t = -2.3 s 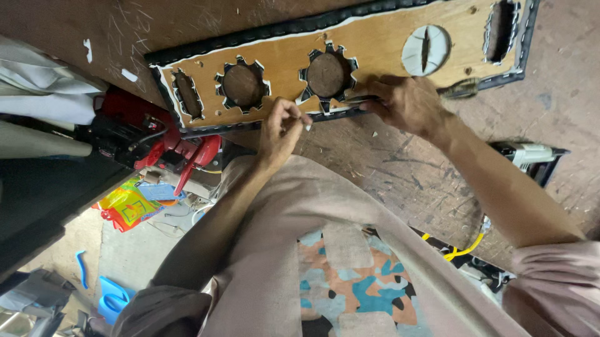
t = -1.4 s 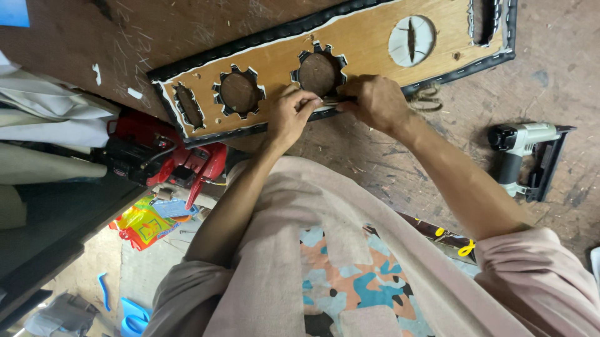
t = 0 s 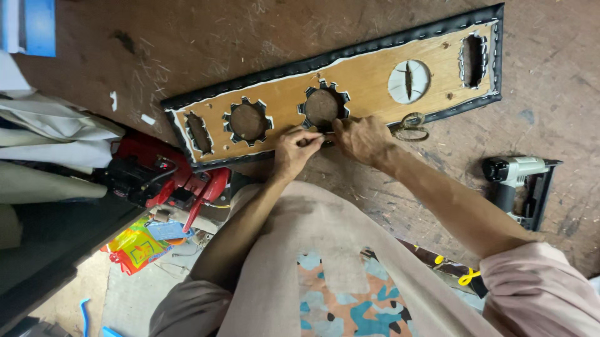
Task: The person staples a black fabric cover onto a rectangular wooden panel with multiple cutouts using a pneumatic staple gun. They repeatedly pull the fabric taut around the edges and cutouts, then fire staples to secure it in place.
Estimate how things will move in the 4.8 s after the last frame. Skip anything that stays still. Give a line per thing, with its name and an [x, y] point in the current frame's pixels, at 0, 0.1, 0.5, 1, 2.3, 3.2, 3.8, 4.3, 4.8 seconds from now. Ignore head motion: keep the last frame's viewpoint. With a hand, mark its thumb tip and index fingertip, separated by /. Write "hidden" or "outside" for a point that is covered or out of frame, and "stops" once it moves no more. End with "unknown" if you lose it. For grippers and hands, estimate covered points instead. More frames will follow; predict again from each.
wooden panel with black cover: [343, 96] [343, 96] [343, 96] [343, 96] [343, 96] [343, 96] [356, 85] [346, 83] [336, 54]
metal scissors: [380, 132] [379, 133] [381, 149] [370, 153] [360, 153] [370, 155] [405, 161] [443, 175] [454, 180]
left hand: [321, 141]/[320, 136] [323, 142]/[321, 138] [292, 137]/[296, 132] [320, 123]/[323, 116] [319, 126]/[318, 120] [310, 129]/[311, 125] [286, 157]/[289, 150] [356, 140]/[368, 113] [372, 54]/[383, 27]
right hand: [335, 135]/[344, 126] [335, 136]/[345, 125] [342, 136]/[349, 133] [335, 135]/[348, 134] [340, 131]/[343, 126] [339, 131]/[345, 131] [398, 150]/[401, 153] [436, 168]/[443, 165] [450, 175]/[461, 169]

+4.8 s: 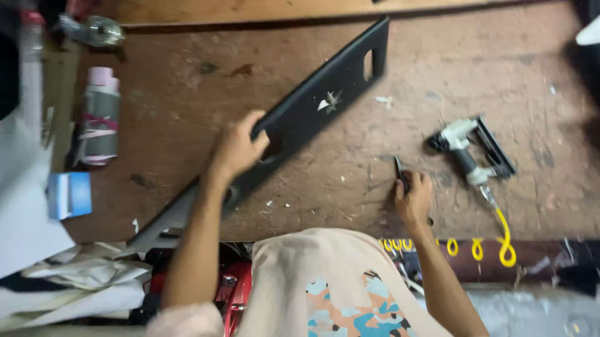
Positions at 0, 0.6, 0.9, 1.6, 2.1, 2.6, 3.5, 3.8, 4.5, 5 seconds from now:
wooden panel with black cover: [279, 136] [277, 132] [275, 130] [265, 138] [260, 137] [262, 137] [270, 132] [265, 132] [276, 150] [271, 156]
metal scissors: [405, 183] [395, 189] [382, 184] [380, 193] [395, 186] [397, 165] [430, 162] [415, 163] [425, 169] [429, 192]
left hand: [266, 135]/[265, 117] [290, 146]/[270, 127] [293, 165]/[286, 145] [291, 151]/[273, 127] [296, 156]/[280, 130] [297, 154]/[282, 128] [300, 149]/[284, 124] [301, 151]/[289, 129] [291, 182]/[297, 151] [257, 137]/[275, 120]
right hand: [399, 180]/[405, 171] [398, 177]/[406, 170] [397, 173]/[405, 165] [389, 183]/[399, 178] [386, 174]/[397, 167] [378, 155]/[389, 150] [383, 147]/[394, 141] [383, 154]/[394, 148] [407, 161]/[416, 153] [403, 163]/[411, 158]

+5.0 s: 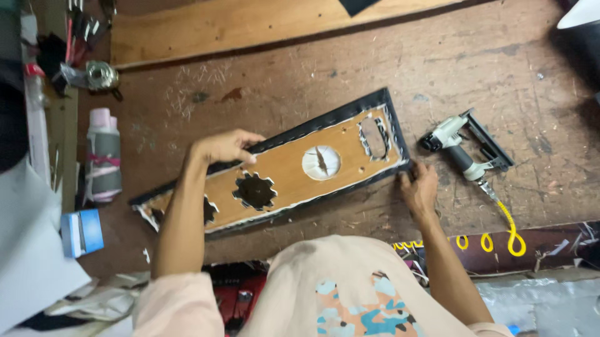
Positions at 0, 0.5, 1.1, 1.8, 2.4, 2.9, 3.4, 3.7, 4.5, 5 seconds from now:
wooden panel with black cover: [272, 180] [273, 185] [279, 183] [277, 181] [280, 178] [279, 181] [282, 183] [279, 184] [266, 191] [264, 196]
pneumatic staple gun: [465, 146] [465, 146] [465, 146] [465, 146] [465, 146] [465, 146] [465, 146] [465, 146] [483, 162] [471, 177]
left hand: [256, 163]/[272, 145] [305, 166]/[295, 152] [325, 167]/[319, 172] [319, 170]/[318, 170] [316, 168]/[312, 171] [316, 173]/[314, 178] [319, 175]/[315, 181] [310, 176]/[304, 184] stops
right hand: [404, 169]/[411, 163] [381, 160]/[380, 163] [388, 159]/[388, 157] [374, 144]/[385, 134] [346, 153]/[343, 137] [337, 151]/[336, 139] [335, 157]/[328, 136] [335, 159]/[326, 137] [476, 179]/[497, 160] [474, 201]/[470, 178]

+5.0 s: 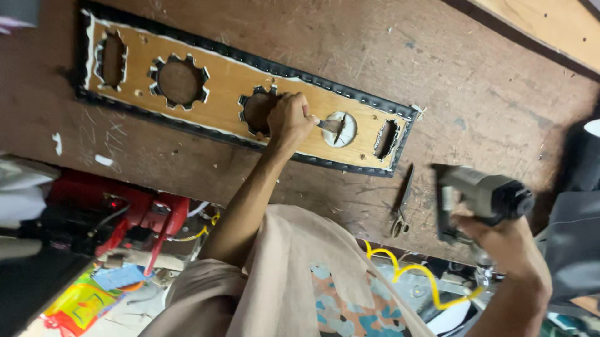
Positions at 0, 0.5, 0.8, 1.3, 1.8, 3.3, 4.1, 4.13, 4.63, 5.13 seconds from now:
wooden panel with black cover: [255, 105] [248, 113] [248, 119] [250, 119] [249, 115] [283, 100] [292, 95] [291, 96] outside [333, 96]
pneumatic staple gun: [483, 201] [337, 139] [340, 137] [337, 136] [338, 140] [393, 164] [416, 180] [419, 183] [469, 228] [492, 191]
left hand: [316, 118]/[304, 114] [302, 115]/[303, 115] [304, 116]/[302, 114] [303, 116]/[303, 114] [302, 110]/[302, 111] [330, 124]/[332, 125] [333, 108]/[350, 71] [332, 110]/[348, 73] outside [256, 92]/[253, 79]
right hand: [460, 219]/[467, 199] [350, 152]/[348, 137] [358, 153]/[353, 138] [351, 151]/[352, 137] [358, 154]/[356, 145] [380, 183]/[384, 175] [390, 191]/[399, 192] [394, 193]/[402, 194] [441, 224]/[449, 228] [467, 188]/[488, 187]

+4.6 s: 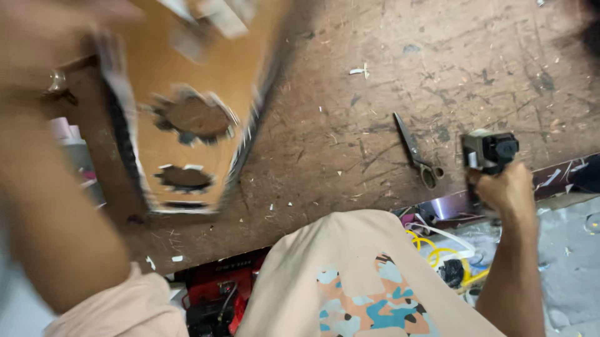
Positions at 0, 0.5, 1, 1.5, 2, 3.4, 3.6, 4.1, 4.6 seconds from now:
wooden panel with black cover: [192, 56] [292, 132] [297, 139] [303, 133] [308, 134] [327, 126] [329, 125] [329, 124] [330, 132]
pneumatic staple gun: [489, 161] [503, 101] [480, 95] [475, 108] stops
left hand: [169, 79]/[145, 23] [236, 173]/[230, 165] [274, 189]/[269, 187] [254, 181]/[239, 185] [249, 179]/[221, 175] [250, 179]/[251, 182] [255, 178]/[251, 182] [249, 178]/[245, 184] [240, 182]/[236, 188]
right hand: [469, 170]/[484, 168] [487, 111]/[508, 95] [467, 107]/[496, 83] [334, 154]/[318, 147] [299, 190]/[269, 147] [269, 159]/[256, 147] [269, 159]/[254, 144] [268, 157]/[253, 142] [312, 145]/[305, 127]

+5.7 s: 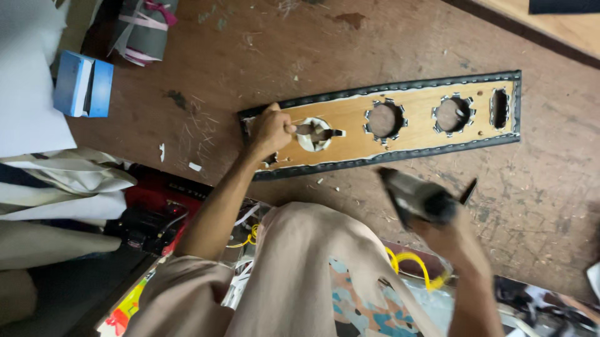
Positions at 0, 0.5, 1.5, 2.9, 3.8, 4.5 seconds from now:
wooden panel with black cover: [389, 124] [355, 119] [356, 118] [393, 119] [398, 124] [412, 134]
pneumatic staple gun: [422, 199] [295, 133] [288, 128] [544, 208] [562, 200] [530, 198]
left hand: [292, 126]/[285, 129] [293, 136]/[281, 138] [290, 139]/[287, 141] [315, 142]/[314, 128] [307, 127]/[300, 111] [327, 132]/[328, 122]
right hand: [413, 221]/[416, 204] [321, 151]/[319, 144] [318, 150]/[315, 142] [508, 220]/[519, 203] [523, 190]/[551, 183] [369, 141]/[376, 133]

